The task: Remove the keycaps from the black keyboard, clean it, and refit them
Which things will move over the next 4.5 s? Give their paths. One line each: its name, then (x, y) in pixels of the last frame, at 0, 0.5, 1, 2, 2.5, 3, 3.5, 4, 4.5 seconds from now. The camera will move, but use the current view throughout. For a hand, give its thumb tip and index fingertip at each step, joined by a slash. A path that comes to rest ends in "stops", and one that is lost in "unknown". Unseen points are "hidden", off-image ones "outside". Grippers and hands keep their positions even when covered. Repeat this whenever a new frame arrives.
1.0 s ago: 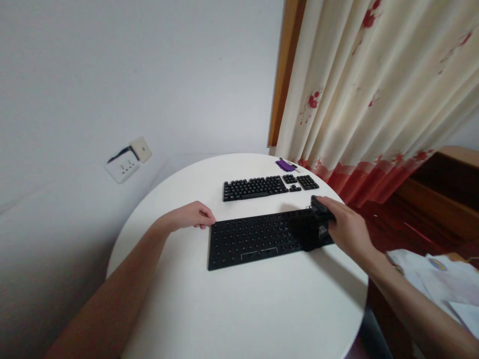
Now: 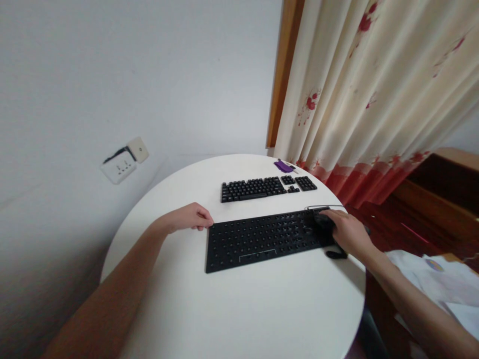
gray and yellow cleaning cloth: (329, 225) (331, 223) (332, 223) (337, 215) (339, 214) (345, 216) (369, 215) (345, 217) (366, 214)
right hand: (337, 226)/(319, 213) (339, 220)/(320, 212) (330, 222)/(320, 217) (324, 216)/(321, 209) (326, 211)/(323, 209) (330, 215)/(316, 215) (347, 212)/(338, 213) (333, 215)/(319, 212) (344, 210)/(337, 211)

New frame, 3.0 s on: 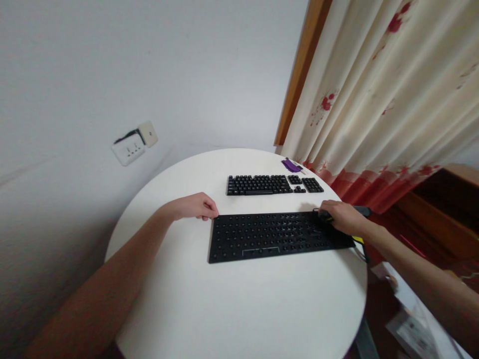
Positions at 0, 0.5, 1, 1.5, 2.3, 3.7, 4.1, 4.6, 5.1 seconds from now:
gray and yellow cleaning cloth: (352, 221) (376, 223) (352, 223) (372, 222) (245, 237) (301, 219) (328, 220) (360, 221) (374, 229)
right hand: (336, 219)/(321, 217) (353, 218)/(343, 218) (339, 219)/(325, 215) (350, 216)/(343, 215) (224, 228)/(226, 229) (280, 225)/(270, 224) (306, 224)/(297, 222) (337, 222)/(329, 222) (348, 222)/(343, 222)

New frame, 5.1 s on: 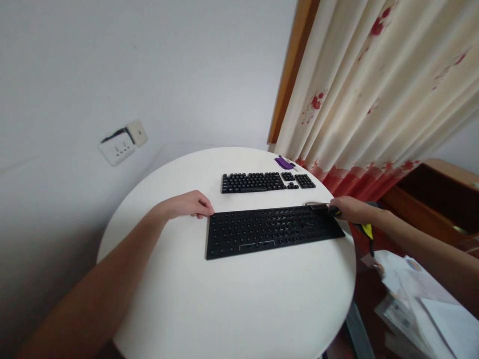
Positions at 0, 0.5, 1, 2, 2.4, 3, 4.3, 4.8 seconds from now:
gray and yellow cleaning cloth: (362, 220) (315, 223) (237, 240) (280, 225) (316, 221) (330, 221) (368, 229) (330, 218)
right hand: (338, 215)/(333, 215) (297, 214)/(293, 213) (214, 232)/(214, 233) (259, 228)/(254, 226) (296, 225)/(286, 223) (310, 222)/(303, 221) (351, 219)/(346, 217) (318, 205)/(313, 203)

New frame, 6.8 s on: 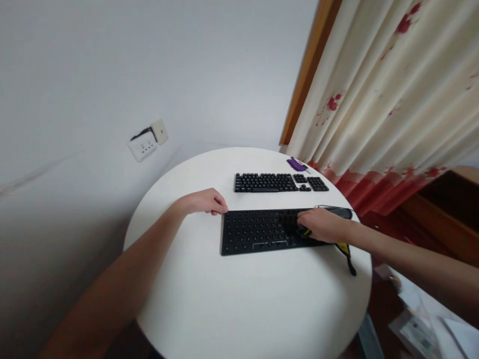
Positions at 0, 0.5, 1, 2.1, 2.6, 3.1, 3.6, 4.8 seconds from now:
gray and yellow cleaning cloth: (335, 229) (360, 233) (395, 240) (299, 254) (323, 248) (259, 251) (281, 240) (382, 243)
right hand: (311, 231)/(304, 231) (336, 232)/(327, 229) (362, 228)/(355, 227) (273, 233)/(274, 224) (290, 232)/(290, 228) (230, 244)/(229, 242) (255, 244)/(251, 242) (362, 234)/(351, 232)

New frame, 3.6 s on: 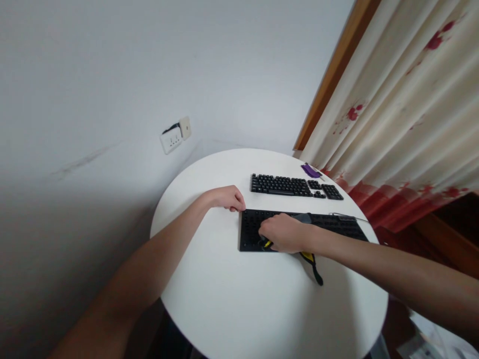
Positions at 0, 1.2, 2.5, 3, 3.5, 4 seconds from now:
gray and yellow cleaning cloth: (298, 241) (400, 257) (279, 249) (305, 246) (381, 268) (411, 275)
right hand: (272, 242)/(267, 240) (378, 245)/(366, 242) (254, 254)/(250, 247) (273, 247)/(271, 249) (348, 253)/(340, 248) (388, 249)/(385, 247)

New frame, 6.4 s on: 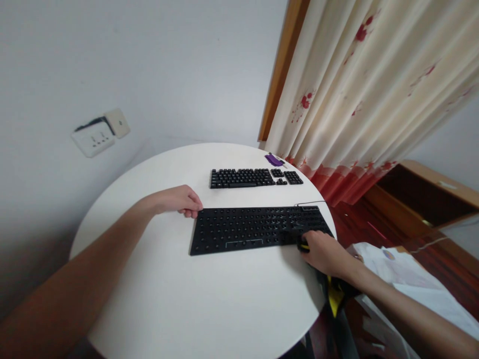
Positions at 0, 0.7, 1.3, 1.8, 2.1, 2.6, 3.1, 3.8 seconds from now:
gray and yellow cleaning cloth: (332, 284) (335, 271) (313, 268) (313, 273) (305, 269) (298, 274) (295, 285) (285, 289)
right hand: (305, 251)/(305, 248) (312, 244)/(310, 239) (292, 235)/(291, 235) (294, 240)/(296, 239) (285, 238)/(286, 237) (279, 242)/(280, 239) (269, 250)/(270, 245) (255, 253)/(256, 250)

